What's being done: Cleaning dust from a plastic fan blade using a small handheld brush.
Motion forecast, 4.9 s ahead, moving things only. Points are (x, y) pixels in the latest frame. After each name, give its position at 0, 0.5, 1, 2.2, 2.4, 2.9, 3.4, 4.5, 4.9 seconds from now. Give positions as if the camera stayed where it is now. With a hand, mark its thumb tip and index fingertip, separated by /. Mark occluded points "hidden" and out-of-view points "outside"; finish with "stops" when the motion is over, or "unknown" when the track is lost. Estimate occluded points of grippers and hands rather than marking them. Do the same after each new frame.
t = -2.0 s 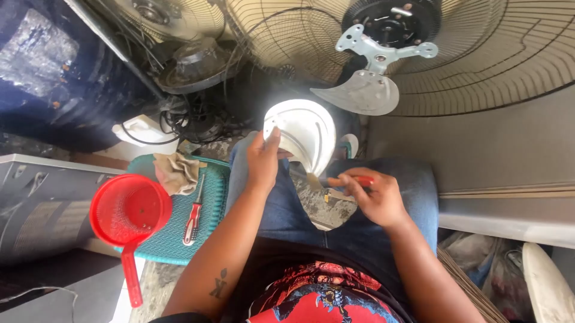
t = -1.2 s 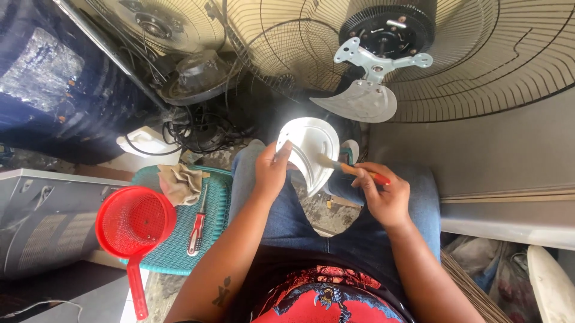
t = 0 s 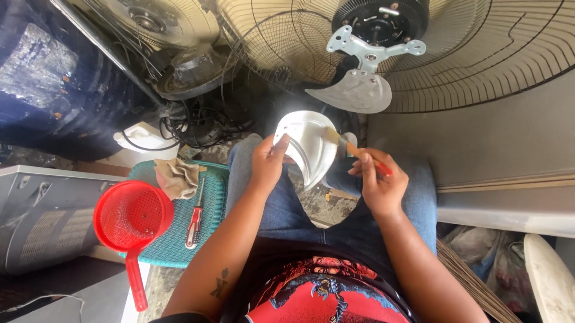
silver-white curved fan blade: (309, 143) (310, 143) (304, 136) (318, 154) (318, 159) (320, 153) (324, 146) (317, 137) (316, 136)
small brush with orange-red handle: (358, 153) (356, 156) (345, 170) (335, 168) (336, 173) (336, 169) (336, 166) (350, 154) (341, 159)
left hand: (286, 137)/(287, 132) (287, 136)/(287, 131) (282, 131)/(282, 127) (302, 144)/(301, 139) (300, 143)/(301, 140) (297, 142)/(299, 139) (300, 144)/(304, 140) (291, 137)/(297, 134) (290, 137)/(297, 134)
right hand: (367, 154)/(362, 151) (363, 158)/(361, 155) (342, 167)/(341, 168) (336, 171)/(339, 169) (338, 173)/(339, 172) (342, 171)/(343, 168) (335, 170)/(333, 164) (354, 159)/(350, 153) (342, 168)/(340, 162)

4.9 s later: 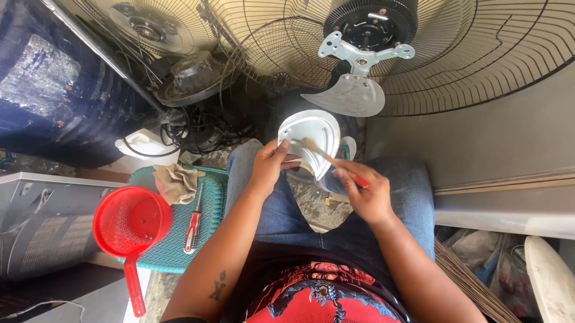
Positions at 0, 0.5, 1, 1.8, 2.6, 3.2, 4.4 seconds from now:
small brush with orange-red handle: (335, 162) (343, 160) (346, 156) (331, 163) (330, 162) (329, 165) (333, 166)
right hand: (336, 171)/(334, 165) (343, 166)/(342, 160) (349, 160)/(346, 155) (327, 170)/(330, 160) (327, 167)/(327, 156) (326, 169)/(323, 158) (332, 168)/(332, 162)

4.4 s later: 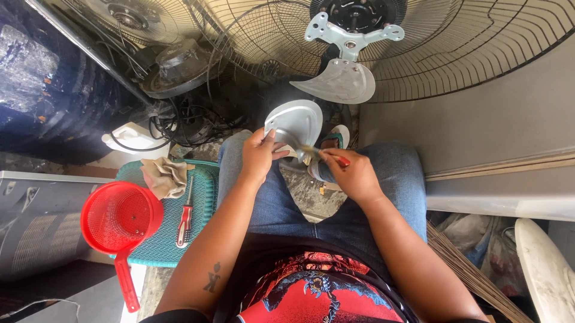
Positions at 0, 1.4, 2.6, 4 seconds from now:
silver-white curved fan blade: (296, 128) (287, 119) (311, 148) (299, 131)
small brush with orange-red handle: (324, 154) (324, 161) (318, 164) (345, 142)
left hand: (271, 130)/(274, 126) (260, 127)/(258, 122) (294, 146)/(294, 140) (275, 133)/(276, 126)
right hand: (323, 157)/(323, 150) (319, 155)/(319, 155) (309, 170)/(310, 164) (340, 141)/(342, 135)

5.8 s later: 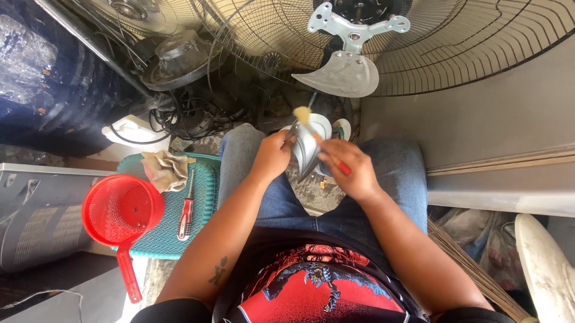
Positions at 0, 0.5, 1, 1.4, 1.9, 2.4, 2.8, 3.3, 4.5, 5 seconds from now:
silver-white curved fan blade: (308, 144) (309, 137) (303, 123) (307, 134) (307, 134) (297, 118) (298, 120) (308, 129) (311, 131) (296, 122)
small brush with orange-red handle: (323, 144) (344, 135) (327, 163) (344, 136) (338, 135) (324, 162) (347, 134) (311, 151) (308, 156) (330, 153)
left hand: (297, 137)/(295, 134) (288, 133)/(288, 129) (277, 125)/(278, 120) (291, 132)/(291, 128) (292, 131)/(292, 129) (274, 121)/(273, 117) (274, 121)/(274, 115) (280, 134)/(285, 129) (289, 138)/(291, 135) (276, 123)/(278, 120)
right hand: (317, 156)/(318, 146) (338, 141)/(339, 132) (326, 156)/(324, 164) (349, 135)/(346, 133) (336, 142)/(336, 133) (325, 158)/(322, 163) (355, 132)/(350, 129) (307, 165)/(306, 152) (307, 167)/(304, 159) (327, 154)/(326, 153)

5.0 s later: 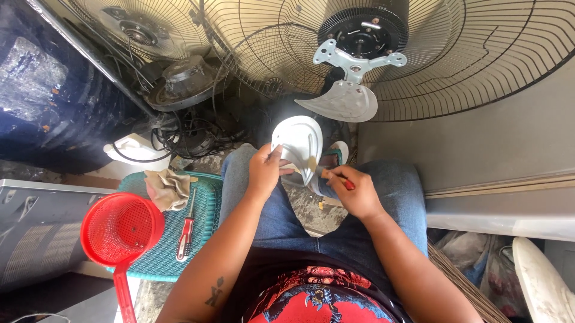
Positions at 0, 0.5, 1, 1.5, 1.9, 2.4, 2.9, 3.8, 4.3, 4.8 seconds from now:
silver-white curved fan blade: (298, 145) (297, 142) (295, 139) (288, 133) (291, 136) (305, 147) (307, 154) stops
small brush with orange-red handle: (331, 175) (330, 175) (332, 172) (335, 169) (340, 163) (348, 155) (339, 162) (327, 173) (336, 164) (338, 162)
left hand: (279, 146)/(280, 142) (276, 145)/(276, 138) (273, 143)/(273, 137) (263, 140)/(261, 133) (267, 141)/(267, 135) (284, 150)/(285, 143) (289, 156)/(290, 149) stops
right hand: (328, 176)/(327, 175) (330, 177)/(324, 174) (332, 172)/(328, 170) (337, 169)/(332, 168) (344, 164)/(341, 161) (351, 159)/(349, 152) (341, 168)/(338, 162) (324, 181)/(322, 173) (332, 172)/(331, 162) (343, 167)/(341, 155)

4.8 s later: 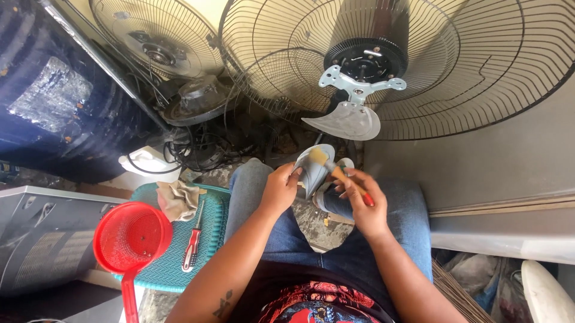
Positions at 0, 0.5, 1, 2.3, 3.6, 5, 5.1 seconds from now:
silver-white curved fan blade: (314, 169) (315, 166) (314, 167) (301, 156) (306, 160) (316, 170) (315, 172)
small brush with orange-red handle: (342, 178) (331, 186) (348, 172) stops
left hand: (299, 171)/(300, 165) (298, 170)/(301, 161) (299, 170)/(299, 159) (280, 157)/(278, 151) (283, 159)/(283, 154) (300, 171)/(300, 163) (301, 171)/(303, 170)
right hand: (347, 182)/(346, 170) (331, 191)/(330, 181) (351, 178)/(349, 169) (356, 176)/(351, 171) (355, 174)/(351, 167) (349, 179)/(348, 173) (354, 176)/(351, 169)

